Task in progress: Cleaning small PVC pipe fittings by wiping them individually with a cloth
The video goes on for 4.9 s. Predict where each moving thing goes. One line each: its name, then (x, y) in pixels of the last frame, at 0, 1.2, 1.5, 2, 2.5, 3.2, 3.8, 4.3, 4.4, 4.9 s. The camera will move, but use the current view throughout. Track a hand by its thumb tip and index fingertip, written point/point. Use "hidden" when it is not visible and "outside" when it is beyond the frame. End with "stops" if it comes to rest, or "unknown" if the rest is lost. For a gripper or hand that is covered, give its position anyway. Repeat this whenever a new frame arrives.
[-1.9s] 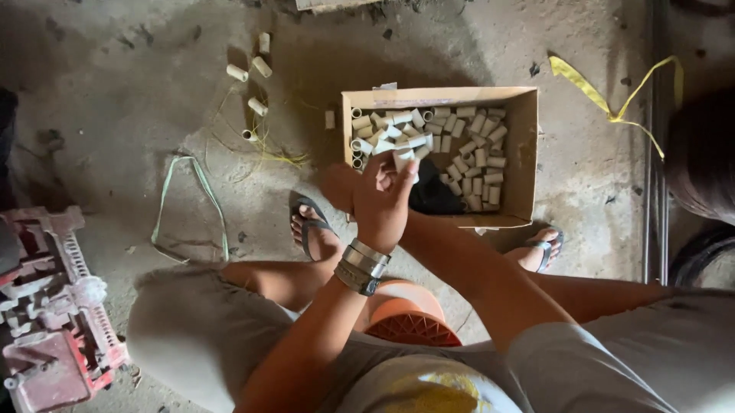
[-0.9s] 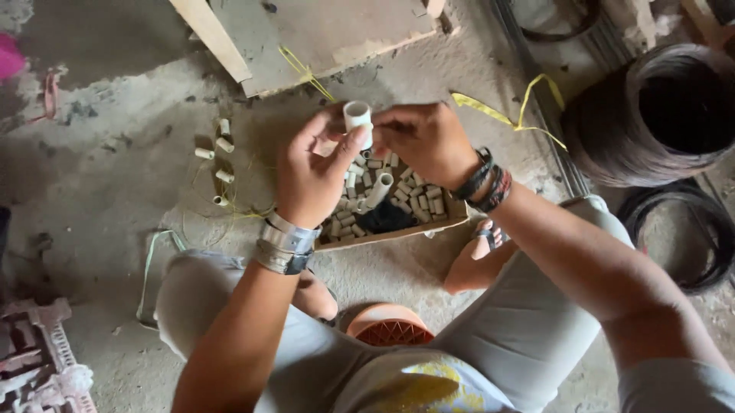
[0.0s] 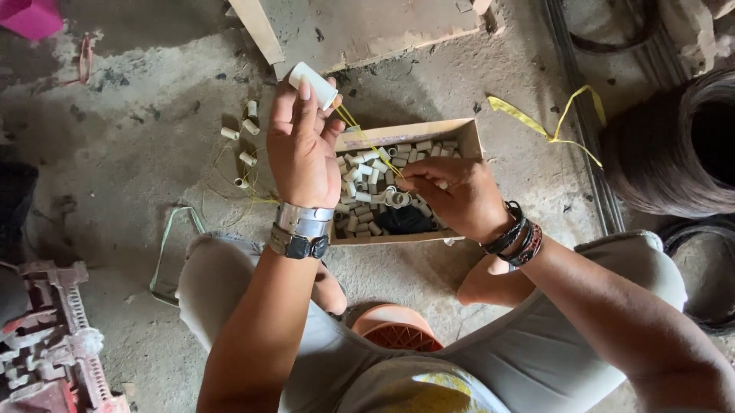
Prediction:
white PVC fittings threaded on yellow string: (373, 172) (382, 165) (370, 178) (371, 173) (370, 167) (356, 158) (356, 158) (356, 158) (356, 158) hidden
dark blue cloth: (403, 219) (403, 219) (403, 219) (403, 219) (403, 219) (404, 219) (428, 216) (451, 214) (462, 182) (440, 154)
small white PVC coupling: hidden hidden hidden hidden hidden (404, 189) (427, 185) (409, 168) (404, 151) (400, 143)
left hand: (307, 89)/(306, 73) (345, 17)/(343, 32) (332, 97)/(330, 98) (350, 154)/(352, 150) (361, 135)/(357, 136) (409, 189)/(405, 186) (425, 199)/(423, 193) (415, 184)/(410, 177) (399, 154)/(403, 162) (421, 157)/(429, 146)
right hand: (410, 176)/(402, 172) (434, 112)/(426, 105) (428, 158)/(420, 157) (433, 197)/(427, 194) (427, 205)/(423, 202) (409, 231)/(418, 230) (409, 240)/(414, 241) (446, 200)/(446, 195) (460, 175)/(461, 174) (441, 148)/(464, 124)

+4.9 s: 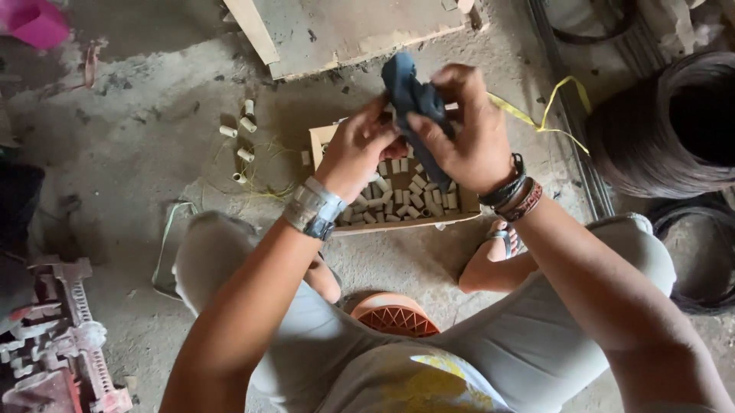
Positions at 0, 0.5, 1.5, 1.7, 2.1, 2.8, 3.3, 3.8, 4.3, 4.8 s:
dark blue cloth: (416, 112) (406, 98) (398, 108) (384, 113) (388, 117) (402, 123) (425, 133) (419, 132) (406, 130) (404, 132)
small white PVC coupling: (389, 126) (378, 106) (371, 104) (373, 107) (376, 112) (381, 122) (398, 139) (395, 140) (393, 141) (387, 127)
left hand: (403, 127)/(412, 117) (378, 123)/(375, 94) (359, 115)/(371, 90) (379, 133)/(383, 105) (358, 105)/(372, 81) (361, 120)/(375, 100) (398, 151)/(396, 120) (395, 137)/(383, 99) (400, 163)/(393, 127) (392, 139)/(371, 79)
right hand: (420, 114)/(439, 89) (412, 90)/(409, 66) (402, 97)/(400, 84) (389, 110)/(381, 91) (393, 106)/(389, 85) (398, 105)/(395, 83) (402, 115)/(393, 96) (409, 110)/(404, 95) (402, 111)/(394, 99) (397, 123)/(387, 107)

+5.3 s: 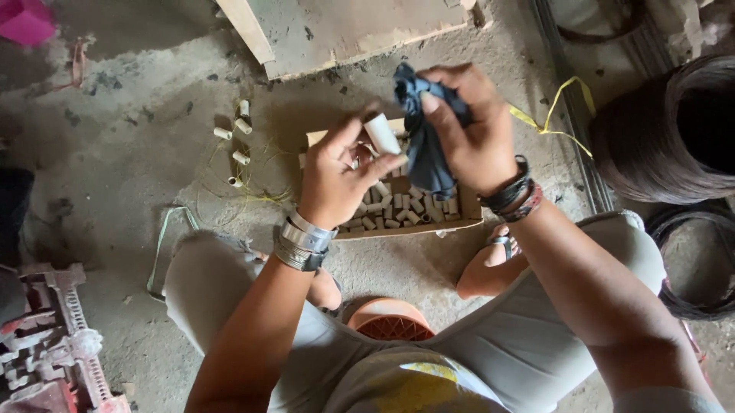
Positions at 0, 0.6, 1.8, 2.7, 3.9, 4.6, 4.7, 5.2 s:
dark blue cloth: (425, 132) (403, 164) (406, 122) (392, 154) (504, 134) (436, 167) (429, 183) (438, 209)
small white PVC coupling: (382, 134) (369, 132) (374, 140) hidden (367, 139) (389, 160) (384, 161) (393, 173)
left hand: (402, 168)/(380, 108) (386, 145)/(385, 100) (365, 141)/(359, 111) (392, 148)/(396, 149) (388, 148)/(378, 137) (406, 173)/(400, 160) (402, 174)/(396, 156) (388, 183)/(394, 165)
right hand: (429, 103)/(427, 85) (399, 142)/(393, 124) (419, 90)/(419, 74) (390, 122)/(387, 109) (520, 118)/(471, 73) (418, 145)/(408, 129) (410, 164)/(399, 150) (410, 170)/(401, 163)

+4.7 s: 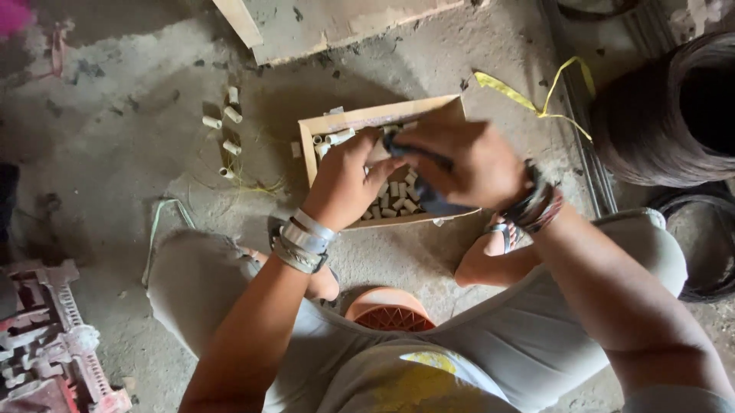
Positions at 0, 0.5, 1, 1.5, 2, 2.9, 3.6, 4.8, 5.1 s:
dark blue cloth: (425, 172) (435, 198) (454, 166) (409, 179) (437, 196) (417, 181) (427, 176) (427, 129) (398, 190)
small white PVC coupling: (378, 149) (387, 161) (383, 145) (385, 160) (386, 159) (388, 167) (404, 159) (389, 138) (389, 146)
left hand: (397, 162)/(390, 144) (383, 172)/(388, 153) (393, 159)/(390, 127) (396, 165)/(390, 143) (393, 171)/(391, 141) (396, 174)/(397, 148) (407, 172)/(407, 136) (394, 173)/(383, 124) (385, 163)/(377, 110)
right hand: (405, 152)/(393, 137) (405, 158)/(396, 151) (447, 137)/(436, 110) (405, 153)/(394, 136) (420, 151)/(410, 137) (409, 152)/(406, 138) (418, 136)/(412, 124) (431, 97)/(427, 84) (399, 155)/(388, 140)

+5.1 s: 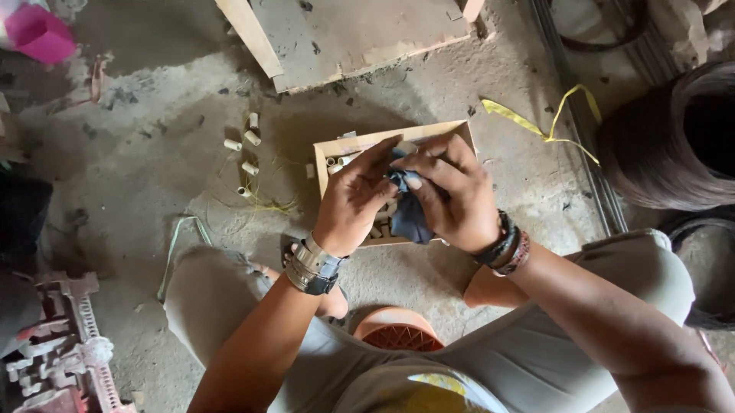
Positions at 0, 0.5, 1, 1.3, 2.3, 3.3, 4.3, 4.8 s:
dark blue cloth: (409, 206) (422, 198) (450, 152) (418, 197) (414, 169) (398, 140) (404, 169) (422, 139)
small white PVC coupling: (400, 166) (400, 178) (405, 167) (399, 157) (374, 114) (351, 102) (357, 123) (378, 146)
left hand: (397, 182)/(390, 134) (403, 189)/(397, 150) (404, 190)/(404, 161) (397, 179)/(399, 139) (361, 143)/(371, 92) (333, 129)/(356, 70) (365, 157)/(373, 114) (369, 168)/(378, 123)
right hand: (410, 175)/(400, 161) (417, 158)/(405, 146) (451, 123)/(449, 111) (412, 176)/(403, 158) (415, 148)/(413, 127) (392, 137)/(373, 131) (393, 150)/(384, 134) (418, 105)/(415, 97)

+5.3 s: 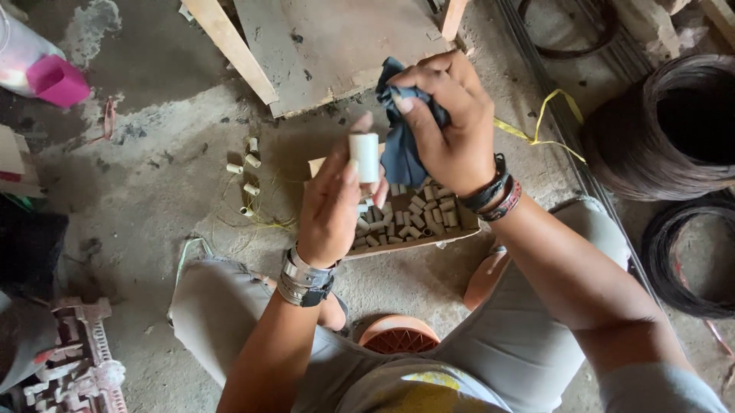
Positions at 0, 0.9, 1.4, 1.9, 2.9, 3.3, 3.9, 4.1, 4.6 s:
dark blue cloth: (403, 128) (396, 158) (417, 191) (410, 186) (447, 194) (421, 187) (417, 179) (412, 174) (427, 161)
small white PVC coupling: (364, 157) (371, 163) (363, 160) (354, 159) (373, 167) (381, 173) (382, 171) (378, 166) (384, 171)
left hand: (353, 171)/(368, 124) (353, 169)/(379, 159) (358, 170)/(353, 122) (365, 168)/(356, 147) (385, 174)/(376, 156) (392, 184)/(377, 157) (385, 188)/(380, 152) (389, 188)/(381, 151) (394, 194)/(382, 157)
right hand: (395, 97)/(394, 90) (379, 139)/(378, 128) (385, 162)/(379, 139) (389, 168)/(386, 145) (409, 153)/(399, 153) (388, 171)/(386, 145) (390, 163)/(389, 145) (397, 154)/(391, 138) (414, 132)/(413, 123)

